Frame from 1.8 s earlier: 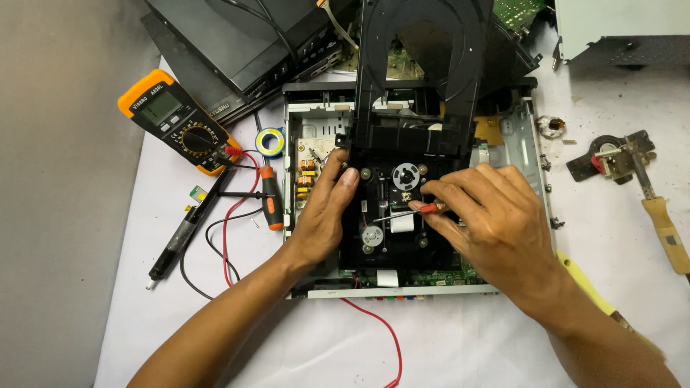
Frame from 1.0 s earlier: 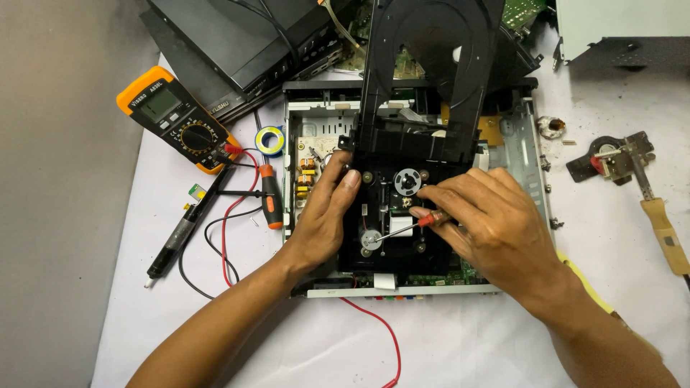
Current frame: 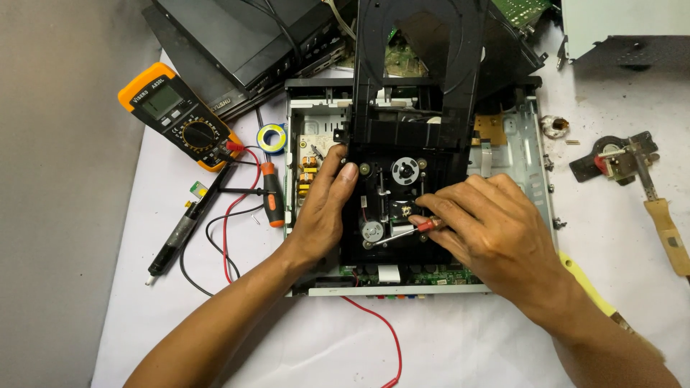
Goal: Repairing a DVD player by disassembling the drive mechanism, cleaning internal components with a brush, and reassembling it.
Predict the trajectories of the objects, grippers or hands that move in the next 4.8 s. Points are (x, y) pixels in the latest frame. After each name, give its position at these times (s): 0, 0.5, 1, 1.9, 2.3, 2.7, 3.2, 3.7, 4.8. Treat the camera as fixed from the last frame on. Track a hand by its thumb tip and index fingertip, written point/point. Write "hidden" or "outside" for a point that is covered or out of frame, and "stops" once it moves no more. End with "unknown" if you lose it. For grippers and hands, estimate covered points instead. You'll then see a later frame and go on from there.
black DVD drive mechanism with tray: (408, 148) (412, 154) (412, 154) (408, 149) (411, 152) (413, 152) (399, 139) (387, 131) (391, 136)
screwdriver with red collar and translucent handle: (427, 226) (429, 219) (427, 228) (427, 228) (430, 216) (432, 210) (461, 195) (476, 216) (460, 217)
left hand: (352, 165)/(367, 164) (355, 170)/(368, 166) (354, 168)/(366, 169) (352, 165)/(369, 161) (353, 167)/(366, 164) (355, 168)/(368, 161) (336, 160)/(332, 143) (339, 162)/(329, 138) (345, 165)/(349, 153)
right hand: (417, 220)/(423, 199) (417, 211)/(426, 191) (418, 221)/(423, 200) (418, 227)/(423, 206) (421, 213)/(427, 193) (427, 211)/(428, 185) (456, 212)/(450, 178) (484, 238)/(488, 211) (448, 224)/(497, 232)

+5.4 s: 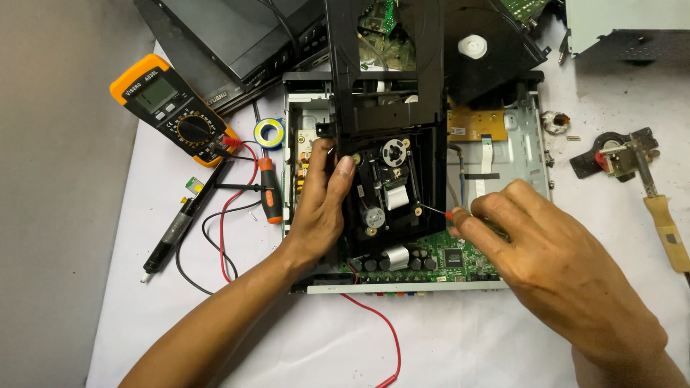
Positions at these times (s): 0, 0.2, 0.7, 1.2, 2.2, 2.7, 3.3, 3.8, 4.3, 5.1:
black DVD drive mechanism with tray: (391, 131) (389, 131) (388, 130) (388, 130) (392, 132) (397, 134) (401, 139) stops
screwdriver with red collar and translucent handle: (453, 216) (456, 216) (455, 216) (463, 216) (458, 220) (489, 193) (469, 175) (469, 177) (454, 168) (438, 167)
left hand: (344, 159)/(351, 144) (342, 158)/(349, 145) (341, 158)/(344, 141) (339, 159)/(336, 135) (344, 158)/(350, 147) (342, 163)/(331, 139) (347, 167)/(341, 140) (349, 164)/(352, 145) (353, 165)/(356, 148) (346, 162)/(345, 141)
right hand: (478, 227)/(466, 217) (459, 235)/(466, 209) (461, 237)/(467, 211) (455, 243)/(478, 207) (484, 228)/(460, 219) (503, 206)/(510, 176) (481, 188)/(485, 164) (480, 191)/(484, 164) (437, 174)/(486, 171) (450, 177)/(472, 172)

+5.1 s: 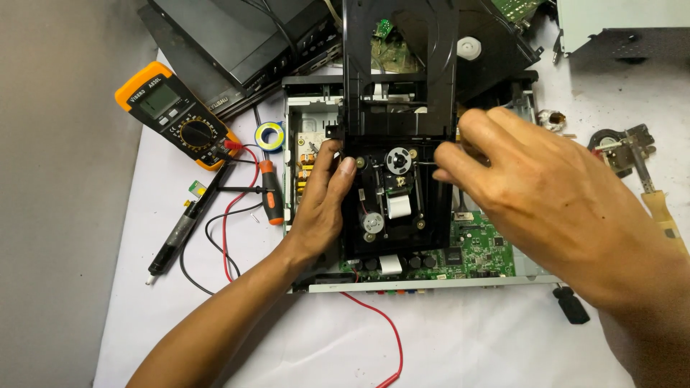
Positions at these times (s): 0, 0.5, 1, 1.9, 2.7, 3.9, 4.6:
screwdriver with red collar and translucent handle: (434, 164) (435, 164) (438, 162) (559, 168) hidden hidden hidden
left hand: (345, 162)/(344, 142) (347, 161)/(350, 145) (346, 161)/(348, 144) (340, 159)/(330, 139) (341, 161)/(333, 140) (341, 160)/(336, 139) (339, 160)/(328, 140)
right hand: (446, 174)/(468, 168) (442, 174)/(466, 166) (436, 166)/(470, 167) (530, 178)/(522, 137) (416, 194)/(415, 166) (422, 218)/(416, 197) (417, 209)/(422, 190)

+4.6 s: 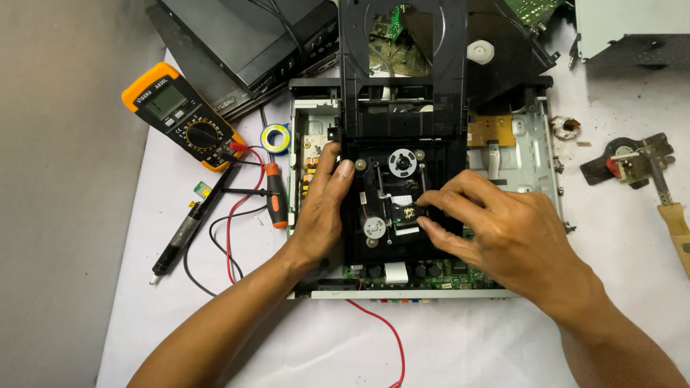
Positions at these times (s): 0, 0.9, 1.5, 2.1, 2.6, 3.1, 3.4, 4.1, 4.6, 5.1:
black DVD drive mechanism with tray: (403, 140) (411, 148) (412, 150) (404, 144) (410, 147) (414, 154) (411, 150) (403, 142) (391, 132) (387, 129)
left hand: (344, 166)/(333, 144) (351, 167)/(366, 155) (351, 167)/(364, 157) (345, 167)/(340, 145) (350, 169)/(352, 146) (356, 170)/(369, 165) (349, 170)/(350, 146) (344, 166)/(338, 144) (339, 160)/(332, 139) (338, 158)/(329, 137)
right hand: (423, 218)/(429, 200) (423, 200)/(428, 180) (426, 214)/(428, 190) (425, 220)/(427, 196) (424, 204)/(427, 185) (426, 210)/(428, 189) (425, 219)/(427, 191) (428, 225)/(423, 201) (453, 256)/(459, 234) (451, 245)/(461, 230)

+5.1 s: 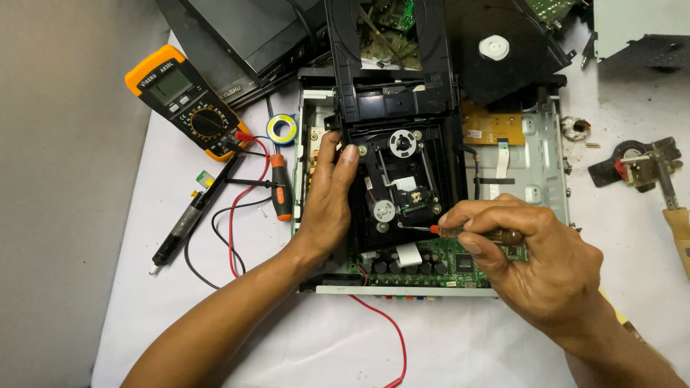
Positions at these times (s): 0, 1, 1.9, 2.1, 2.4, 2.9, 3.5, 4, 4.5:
black DVD drive mechanism with tray: (399, 123) (401, 124) (403, 126) (402, 127) (404, 128) (405, 126) (415, 135) (419, 137) (425, 141)
screwdriver with red collar and translucent handle: (461, 232) (446, 228) (446, 233) (440, 237) (435, 238) (596, 206) (460, 217) (459, 211) (465, 199)
left hand: (348, 151)/(337, 129) (358, 152)/(360, 148) (356, 153)/(360, 146) (356, 153)/(360, 146) (359, 153)/(363, 146) (351, 153)/(341, 132) (355, 156)/(346, 135) (358, 159)/(349, 137) (366, 158)/(382, 149)
right hand: (466, 243)/(476, 228) (453, 259)/(463, 232) (453, 259)/(451, 225) (458, 260)/(454, 243) (461, 277)/(446, 257) (593, 212)/(608, 183) (435, 220)/(439, 198) (431, 216)/(441, 190) (432, 200)/(448, 179)

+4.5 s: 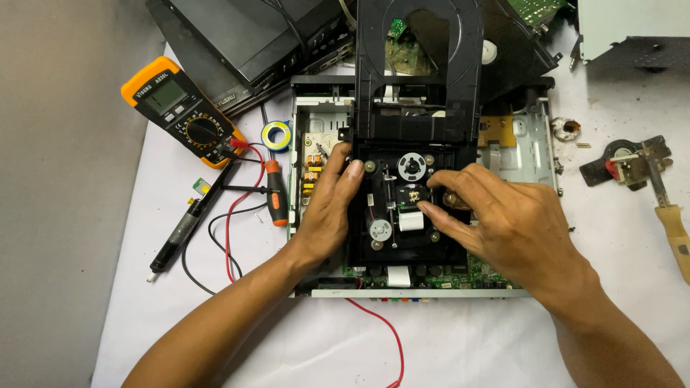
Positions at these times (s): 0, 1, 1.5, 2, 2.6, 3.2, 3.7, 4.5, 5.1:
screwdriver with red collar and translucent handle: (455, 200) (452, 198) (453, 204) (454, 211) (453, 217) (453, 209) (456, 202) (487, 205) (469, 207)
left hand: (357, 162)/(374, 153) (357, 162)/(374, 155) (356, 166)/(367, 153) (356, 164)/(371, 158) (352, 159)/(369, 146) (351, 162)/(353, 138) (358, 163)/(374, 158) (359, 165)/(370, 151) (364, 168)/(379, 162)
right hand: (424, 202)/(438, 181) (422, 202)/(428, 177) (425, 206)/(432, 182) (425, 213)/(432, 191) (424, 222)/(426, 198) (426, 212)/(430, 188) (423, 203)/(426, 178) (441, 196)/(452, 168) (433, 195)/(438, 182)

